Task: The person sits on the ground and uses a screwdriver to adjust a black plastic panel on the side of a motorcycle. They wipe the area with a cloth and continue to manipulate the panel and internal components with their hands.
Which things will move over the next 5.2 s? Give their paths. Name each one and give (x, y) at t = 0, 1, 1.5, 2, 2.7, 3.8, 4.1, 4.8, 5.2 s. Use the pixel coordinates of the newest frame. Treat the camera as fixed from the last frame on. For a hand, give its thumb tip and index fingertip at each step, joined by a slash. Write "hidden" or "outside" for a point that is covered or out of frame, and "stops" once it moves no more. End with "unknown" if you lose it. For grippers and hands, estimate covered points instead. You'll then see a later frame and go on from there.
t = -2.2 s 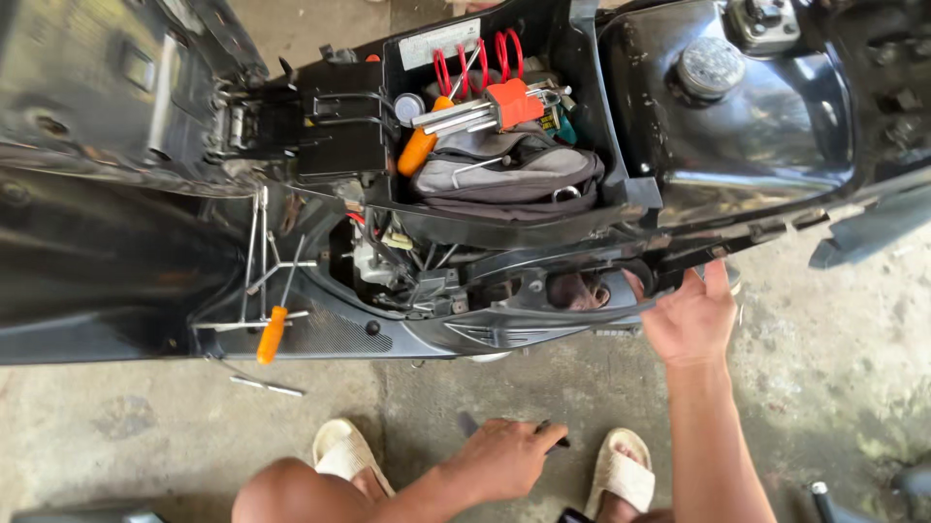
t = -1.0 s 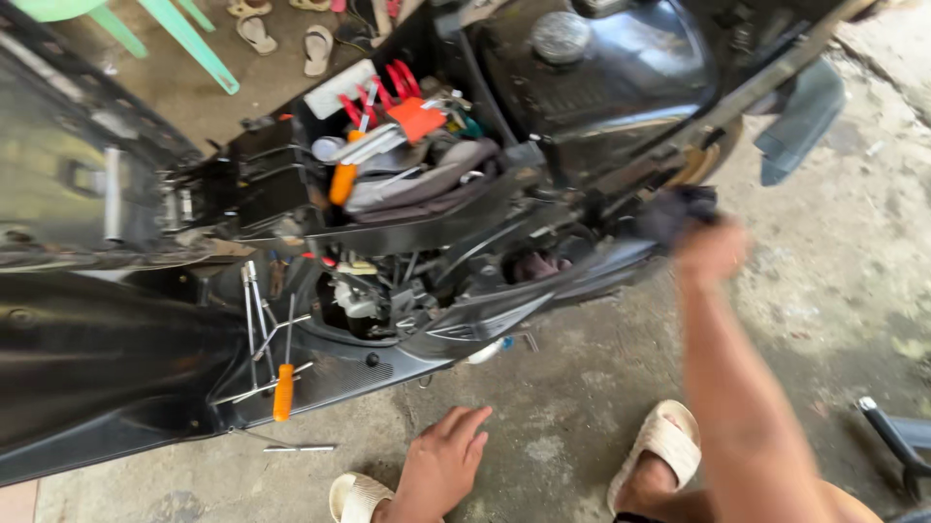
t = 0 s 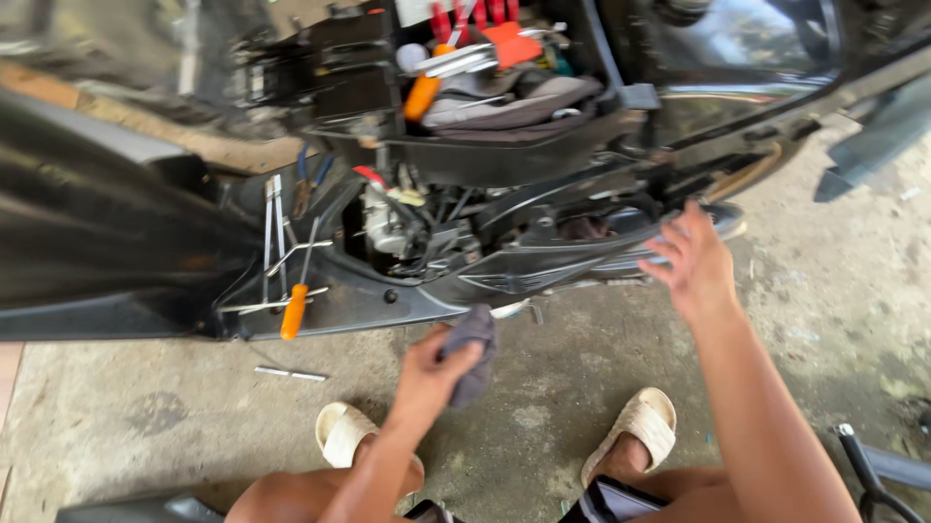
black plastic side panel: (545, 270) (527, 280) (532, 285) (532, 283) (523, 284) (533, 280) (523, 282) (525, 289) (524, 292)
left hand: (476, 349)/(474, 343) (515, 216)/(494, 207) (495, 228)/(481, 195) (481, 241)/(479, 185) (487, 233)/(481, 191) (518, 228)/(515, 187) (533, 225)/(526, 189) (533, 225)/(524, 208) (509, 231)/(497, 192)
right hand: (695, 207)/(673, 217) (658, 212)/(658, 195) (659, 207)/(648, 200) (670, 205)/(663, 188) (664, 210)/(658, 191) (659, 223)/(656, 209) (555, 258)/(560, 236) (560, 237)/(560, 210) (561, 232)/(567, 209)

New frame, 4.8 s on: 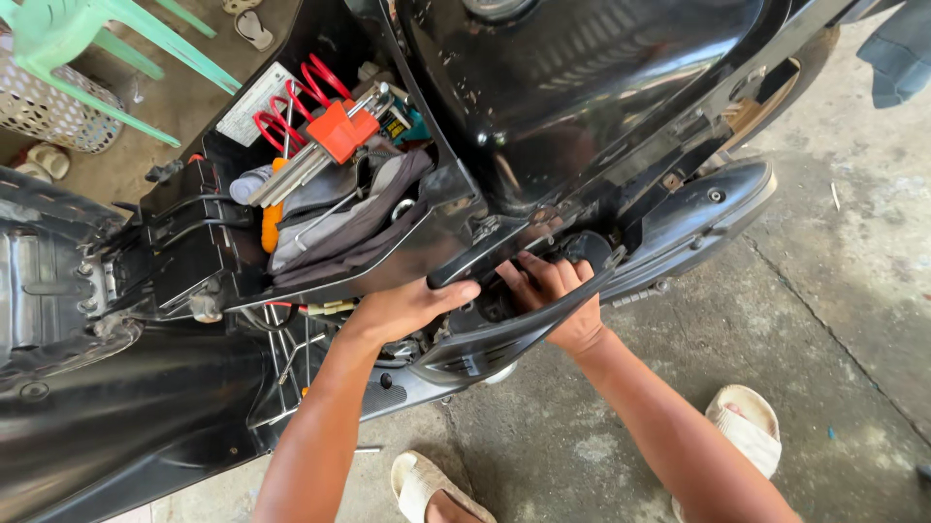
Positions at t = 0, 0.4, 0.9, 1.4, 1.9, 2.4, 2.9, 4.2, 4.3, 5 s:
dark gray cloth: hidden hidden (384, 371) (396, 351) (419, 325) (428, 337) (407, 333) (427, 305) (427, 305) (425, 319)
left hand: (476, 290)/(474, 261) (458, 299)/(437, 255) (367, 351)/(359, 331) (379, 328)/(367, 321) (434, 347)/(411, 314) (432, 319)/(441, 265) (439, 298)/(433, 255) (450, 305)/(435, 266) (447, 303)/(427, 264) (461, 300)/(455, 250)
right hand: (520, 284)/(503, 261) (515, 282)/(507, 261) (513, 275)/(503, 266) (505, 266)/(515, 264) (517, 281)/(510, 259) (512, 282)/(513, 272) (515, 291)/(511, 278) (521, 293)/(520, 280) (515, 287)/(526, 283) (526, 291)/(524, 276)

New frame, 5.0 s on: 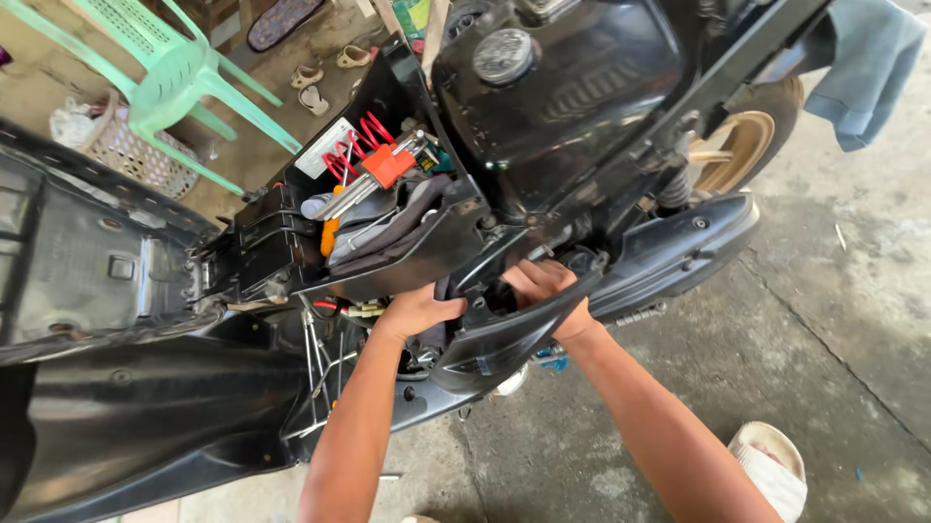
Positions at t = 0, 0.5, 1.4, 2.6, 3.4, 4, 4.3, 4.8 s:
left hand: (464, 309)/(460, 269) (461, 306)/(467, 271) (462, 315)/(464, 307) (451, 317)/(442, 319) (456, 322)/(442, 310) (460, 318)/(453, 299) (458, 312)/(449, 283) (451, 319)/(438, 292)
right hand: (515, 295)/(511, 279) (501, 280)/(518, 276) (506, 274)/(516, 272) (510, 276)/(512, 272) (512, 282)/(513, 279) (509, 275)/(516, 274) (510, 275)/(513, 276) (506, 283)/(512, 279)

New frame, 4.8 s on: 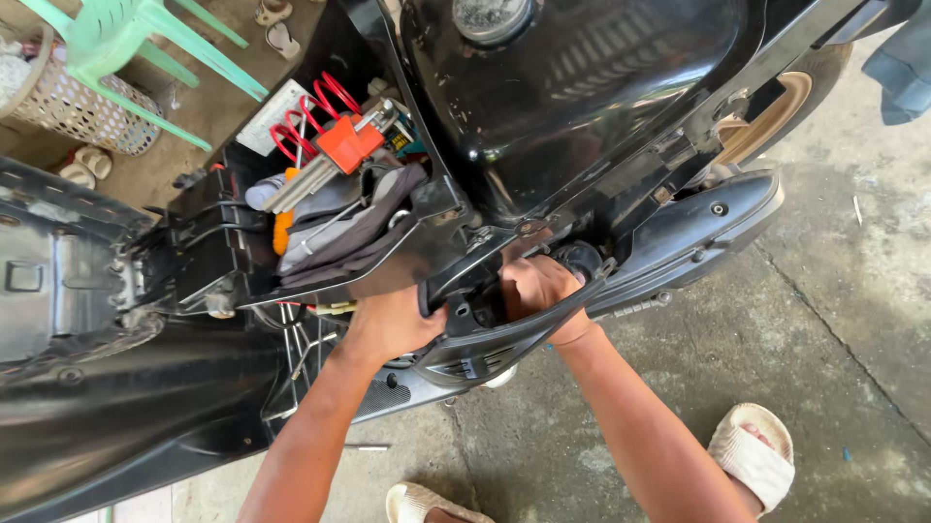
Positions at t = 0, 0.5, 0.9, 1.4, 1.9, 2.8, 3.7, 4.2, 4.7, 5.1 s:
dark gray cloth: (425, 302) (424, 311) (410, 345) (416, 342) (415, 337) (418, 338) (423, 336) (423, 337) (419, 331) (413, 333)
left hand: (443, 308)/(429, 276) (439, 312)/(415, 282) (410, 311)/(409, 308) (450, 328)/(451, 274) (447, 313)/(444, 262) (465, 313)/(459, 277) (474, 303)/(460, 256) (475, 308)/(470, 265) (472, 304)/(466, 250) (470, 302)/(466, 269)

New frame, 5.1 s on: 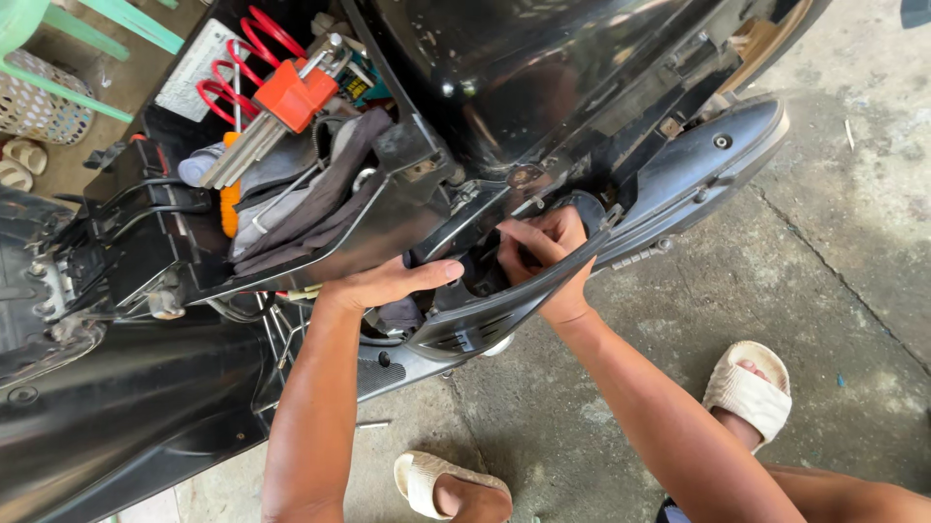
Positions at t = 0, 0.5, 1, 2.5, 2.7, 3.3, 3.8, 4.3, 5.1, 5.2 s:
left hand: (456, 274)/(450, 237) (452, 273)/(439, 214) (457, 273)/(450, 216) (452, 271)/(462, 239) (445, 271)/(449, 213) (453, 270)/(455, 228) (455, 273)/(451, 210) (457, 271)/(459, 227) (453, 268)/(456, 223) (452, 269)/(446, 206)
right hand: (507, 242)/(506, 221) (508, 237)/(509, 220) (499, 225)/(531, 228) (504, 213)/(534, 227) (498, 224)/(532, 232) (502, 222)/(533, 230) (503, 222)/(538, 235) (500, 222)/(539, 230) (513, 208)/(543, 224) (504, 221)/(541, 227)

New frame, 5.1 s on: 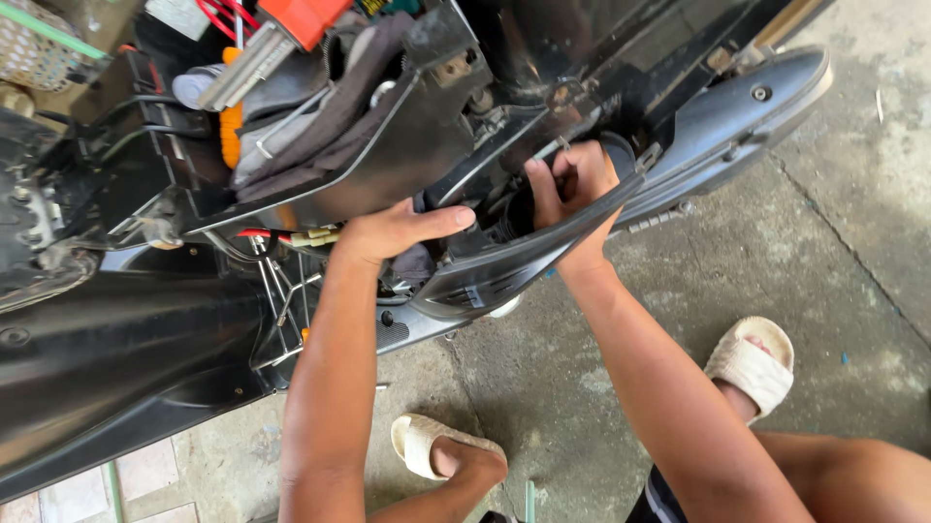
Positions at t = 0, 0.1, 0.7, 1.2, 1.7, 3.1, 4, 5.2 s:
dark gray cloth: (410, 261) (414, 266) (413, 271) (422, 251) (420, 261) (422, 251) (430, 272) (405, 314)
black plastic side panel: (524, 256) (524, 259) (530, 260) (541, 259) (535, 259) (527, 255) (594, 222) (555, 238)
left hand: (463, 220)/(464, 176) (463, 220)/(455, 155) (451, 230)/(425, 201) (443, 221)/(426, 222) (436, 207)/(426, 204) (425, 247)/(412, 222) (408, 272)/(393, 244) (408, 322)/(389, 307)
right hand: (528, 156)/(560, 173) (518, 171)/(558, 177) (511, 181)/(556, 177) (518, 179)/(565, 182) (531, 159)/(570, 175) (523, 164)/(557, 175) (557, 152)/(597, 162) (546, 198)/(565, 155)

